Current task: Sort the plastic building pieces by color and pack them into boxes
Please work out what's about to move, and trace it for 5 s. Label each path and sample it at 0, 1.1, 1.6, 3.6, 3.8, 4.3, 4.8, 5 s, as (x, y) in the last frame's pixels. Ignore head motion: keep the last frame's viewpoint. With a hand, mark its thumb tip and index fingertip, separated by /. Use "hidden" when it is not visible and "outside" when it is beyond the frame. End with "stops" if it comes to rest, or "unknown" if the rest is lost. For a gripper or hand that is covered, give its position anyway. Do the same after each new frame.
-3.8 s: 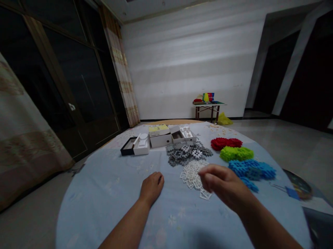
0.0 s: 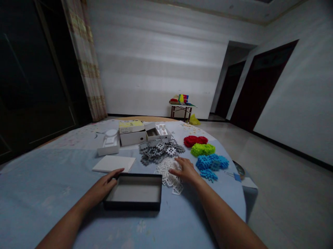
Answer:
bunch of white plastic pieces: hidden (172, 167) (178, 153) (138, 188) stops
right hand: (171, 172)/(175, 159) (173, 169)/(170, 164) (173, 155)/(172, 152) (166, 177)/(169, 164) (164, 176)/(168, 166) (168, 173)/(168, 165) (170, 173)/(168, 165) (169, 174)/(166, 167)

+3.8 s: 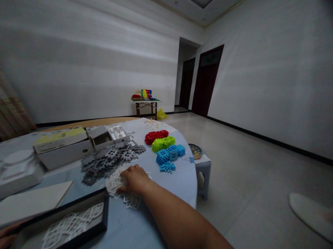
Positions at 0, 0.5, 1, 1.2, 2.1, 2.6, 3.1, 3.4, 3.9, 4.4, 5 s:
bunch of white plastic pieces: hidden hidden (124, 179) (122, 182) (131, 169) (52, 210) hidden hidden hidden hidden hidden
right hand: (115, 193)/(122, 178) (120, 187)/(121, 176) (123, 186)/(121, 177) (122, 187)/(118, 180) (120, 171)/(122, 173) (47, 215)/(41, 213) (89, 191)/(87, 187) (128, 179)/(129, 170) (131, 183)/(130, 175) (125, 182)/(126, 175) (127, 183)/(122, 180)

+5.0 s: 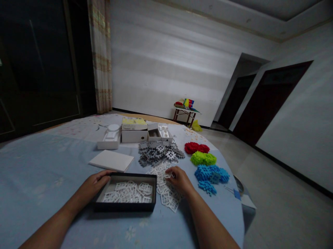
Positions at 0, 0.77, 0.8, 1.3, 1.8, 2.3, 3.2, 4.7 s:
bunch of white plastic pieces: (168, 176) (161, 169) (157, 169) hidden hidden hidden hidden hidden
right hand: (169, 178)/(166, 174) (161, 170)/(162, 165) (159, 171)/(159, 166) (165, 174)/(163, 171) (175, 174)/(174, 170) (177, 173)/(175, 169) (172, 168)/(170, 163) (157, 175)/(154, 171)

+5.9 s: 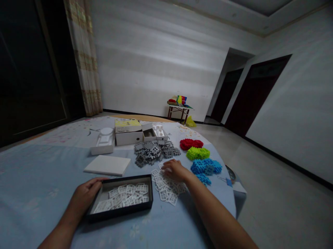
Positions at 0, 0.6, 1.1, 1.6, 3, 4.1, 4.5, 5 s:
shallow black box: (121, 198) (121, 198) (121, 198) (121, 198) (121, 198) (125, 195) (127, 192) (128, 191)
bunch of white plastic pieces: (164, 169) (167, 171) (168, 171) (172, 165) hidden hidden hidden hidden
bunch of white plastic pieces: hidden hidden hidden hidden hidden (159, 176) (161, 169) (141, 178)
left hand: (101, 183)/(106, 182) (104, 182)/(108, 181) (103, 182)/(109, 181) (104, 183)/(110, 180) (103, 183)/(111, 179) (106, 185)/(112, 176) (108, 183)/(113, 175) (106, 187)/(114, 174)
right hand: (165, 173)/(161, 170) (166, 176)/(165, 172) (168, 176)/(166, 172) (169, 168)/(167, 167) (155, 188)/(153, 173) (162, 176)/(157, 175) (163, 169)/(159, 167) (147, 175)/(142, 169)

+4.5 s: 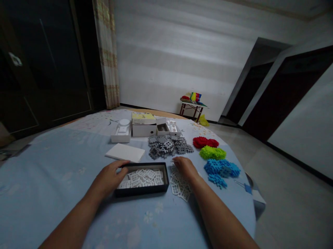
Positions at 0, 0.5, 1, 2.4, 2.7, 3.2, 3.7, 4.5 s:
shallow black box: (142, 179) (143, 179) (145, 173) stops
bunch of white plastic pieces: (174, 163) (156, 168) hidden hidden hidden hidden hidden hidden
bunch of white plastic pieces: hidden hidden (178, 175) (159, 162) hidden hidden hidden hidden
bunch of white plastic pieces: hidden hidden hidden hidden hidden (183, 173) (181, 172) (184, 164)
left hand: (126, 168)/(130, 162) (124, 171)/(131, 161) (128, 164)/(132, 158) (130, 165)/(134, 161) (133, 171)/(131, 156) (135, 181)/(134, 160) (137, 181)/(133, 157) (137, 181)/(131, 155)
right hand: (176, 163)/(172, 160) (161, 166)/(156, 160) (175, 185)/(173, 167) (162, 162)/(161, 155) (180, 164)/(179, 159) (183, 181)/(179, 169) (179, 180)/(177, 167) (187, 166)/(182, 161)

